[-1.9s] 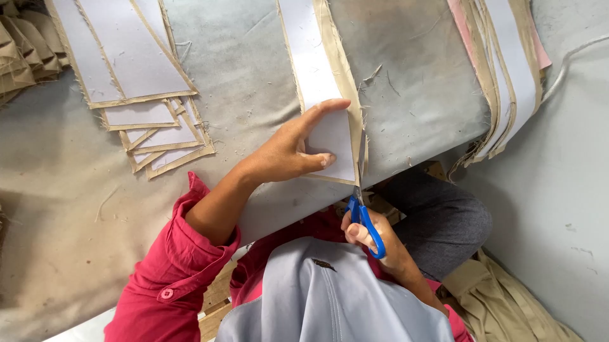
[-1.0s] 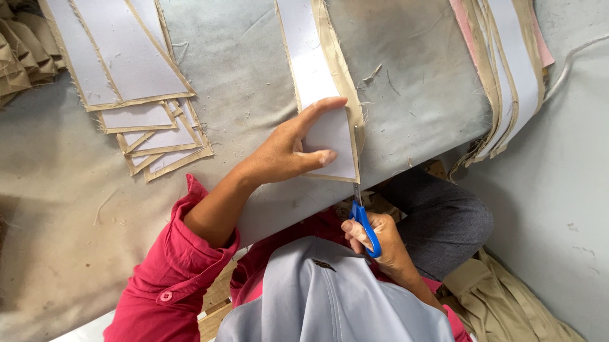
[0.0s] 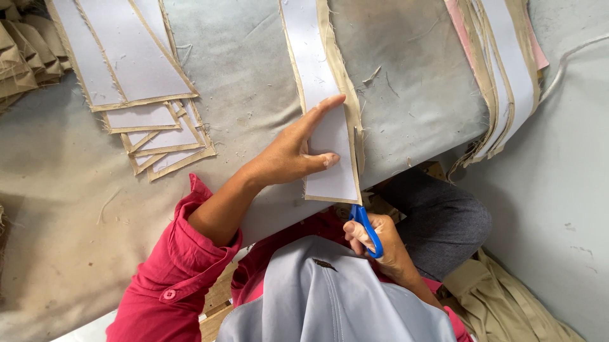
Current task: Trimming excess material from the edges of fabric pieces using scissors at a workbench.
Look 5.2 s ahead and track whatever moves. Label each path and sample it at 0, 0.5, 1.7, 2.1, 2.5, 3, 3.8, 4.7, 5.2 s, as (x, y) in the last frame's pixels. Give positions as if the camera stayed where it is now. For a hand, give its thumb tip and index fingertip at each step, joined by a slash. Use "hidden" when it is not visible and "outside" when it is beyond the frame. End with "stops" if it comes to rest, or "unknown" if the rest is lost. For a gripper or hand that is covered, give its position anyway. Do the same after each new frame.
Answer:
white-faced beige fabric piece: (321, 85) (316, 80) (322, 95) (328, 103) (328, 102) (330, 104) (329, 119) (332, 136) (334, 139)
left hand: (336, 157)/(344, 91) (334, 146)/(342, 99) (342, 152)/(346, 103) (343, 161)/(350, 99) (340, 157)/(346, 95) stops
right hand: (344, 222)/(345, 238) (340, 223)/(343, 239) (340, 222)/(342, 238) (342, 217)/(340, 239) (342, 219)/(341, 237) (342, 222)/(342, 237) (337, 221)/(338, 238) (332, 222)/(331, 239) (332, 219)/(333, 238)

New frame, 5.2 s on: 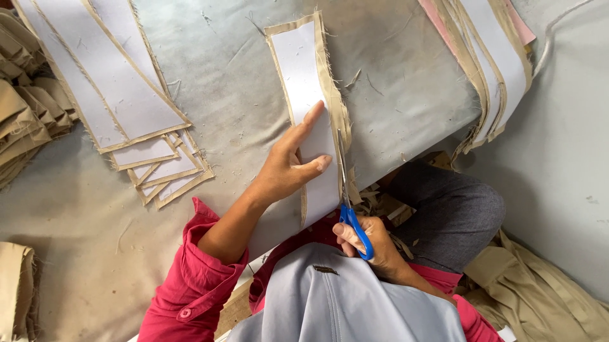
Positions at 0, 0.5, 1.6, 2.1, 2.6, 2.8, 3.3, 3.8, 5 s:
white-faced beige fabric piece: (319, 147) (318, 164) (318, 168) (323, 178) (324, 179) (324, 179) (324, 178) (327, 178) (326, 184)
left hand: (327, 161)/(319, 103) (321, 158)/(317, 111) (319, 144)/(315, 107) (327, 158)/(313, 95) (330, 162)/(318, 99) stops

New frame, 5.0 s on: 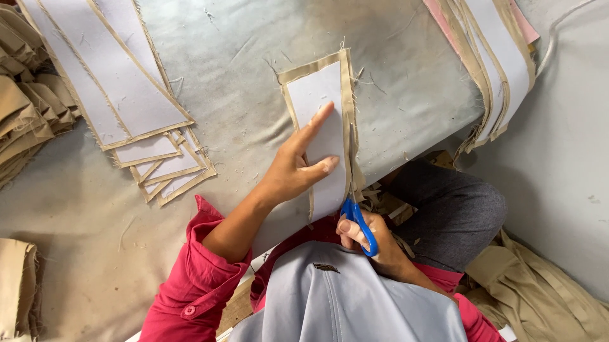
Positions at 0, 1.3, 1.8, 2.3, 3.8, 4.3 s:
blue-handled scissors: (350, 203) (350, 202) (351, 201) (352, 187) (360, 151) (367, 150)
white-faced beige fabric piece: (329, 182) (331, 190) (330, 189) (327, 189) (332, 169) (335, 179)
left hand: (335, 160)/(329, 102) (332, 147)/(328, 108) (331, 152)/(326, 106) (331, 157)/(323, 102) (338, 139)/(341, 73) (342, 142)/(350, 82)
right hand: (336, 222)/(339, 241) (335, 220)/(339, 238) (337, 215)/(339, 231) (337, 199)/(337, 219) (337, 166)/(341, 186) (350, 166)/(346, 184)

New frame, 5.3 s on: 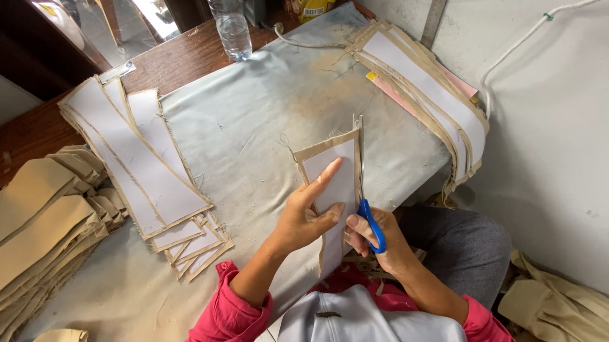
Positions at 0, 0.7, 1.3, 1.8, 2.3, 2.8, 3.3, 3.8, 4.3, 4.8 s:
blue-handled scissors: (364, 202) (466, 166) (427, 162) (373, 179) (333, 218) (343, 223) (347, 223) (348, 223) (351, 223) (354, 224)
white-faced beige fabric piece: (332, 239) (393, 216) (324, 185) (288, 186) (243, 179) (243, 185) (245, 189) (244, 187) (250, 193) (252, 193)
left hand: (339, 211)/(337, 165) (391, 271)/(378, 211) (343, 203)/(336, 195) (327, 182)/(322, 160) (293, 164)/(297, 156) (304, 171)/(291, 155) (310, 179)/(303, 161) (308, 179)/(300, 165) (311, 187)/(304, 173) (319, 189)/(311, 175)
right hand: (346, 216)/(346, 235) (420, 180)/(424, 183) (389, 166)/(395, 171) (344, 200)/(343, 209) (326, 248)/(335, 248) (334, 254)/(340, 254) (339, 252)/(341, 254) (340, 251)/(349, 259) (340, 251)/(347, 259) (343, 247)/(352, 259)

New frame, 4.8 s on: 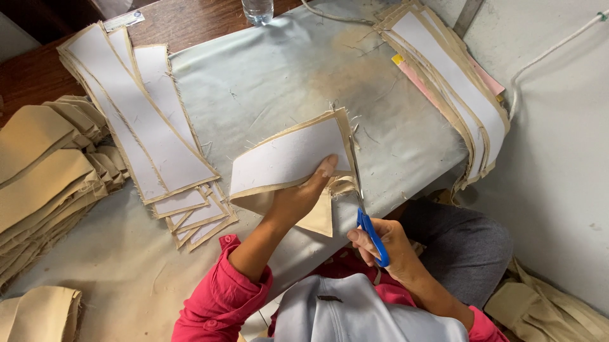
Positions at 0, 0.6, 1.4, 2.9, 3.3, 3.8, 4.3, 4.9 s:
blue-handled scissors: (363, 211) (368, 208) (369, 208) (356, 228) (357, 226) (364, 223) (400, 234) (395, 234)
white-faced beige fabric piece: (264, 167) (271, 175) (271, 177) (239, 149) (241, 149) (238, 145) (257, 169) (233, 129)
left hand: (335, 170)/(326, 155) (350, 177)/(341, 160) (358, 183)/(347, 165) (302, 143)/(313, 140) (306, 144)/(317, 144) (294, 137)/(308, 149) (319, 58)/(296, 28) (234, 196)/(216, 173)
right hand: (349, 233)/(356, 245) (351, 230)/(358, 241) (355, 229)/(358, 244) (351, 256)/(361, 261) (348, 252)/(374, 259) (362, 250)/(362, 258) (387, 253)/(395, 272) (385, 256)/(393, 273)

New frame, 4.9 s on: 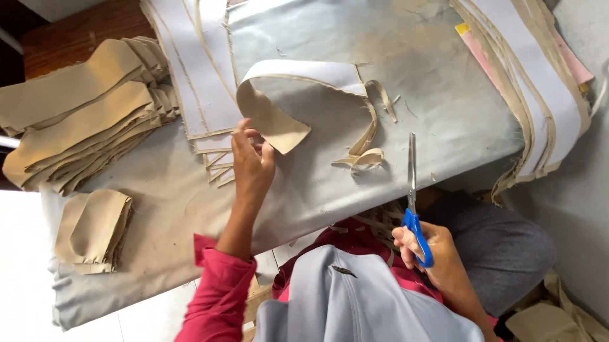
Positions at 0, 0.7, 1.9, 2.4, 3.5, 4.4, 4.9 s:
blue-handled scissors: (411, 212) (425, 218) (431, 220) (376, 224) (362, 189) stops
white-faced beige fabric piece: (271, 81) (372, 98) (389, 88) (369, 76) (351, 40) stops
left hand: (263, 146)/(250, 120) (298, 134)/(301, 129) (341, 115)/(337, 104) (333, 105)/(307, 77) (325, 107)/(310, 74) stops
right hand: (395, 230)/(401, 249) (408, 233)/(410, 249) (415, 248)/(407, 243) (363, 244)/(373, 256) (350, 206)/(356, 218) stops

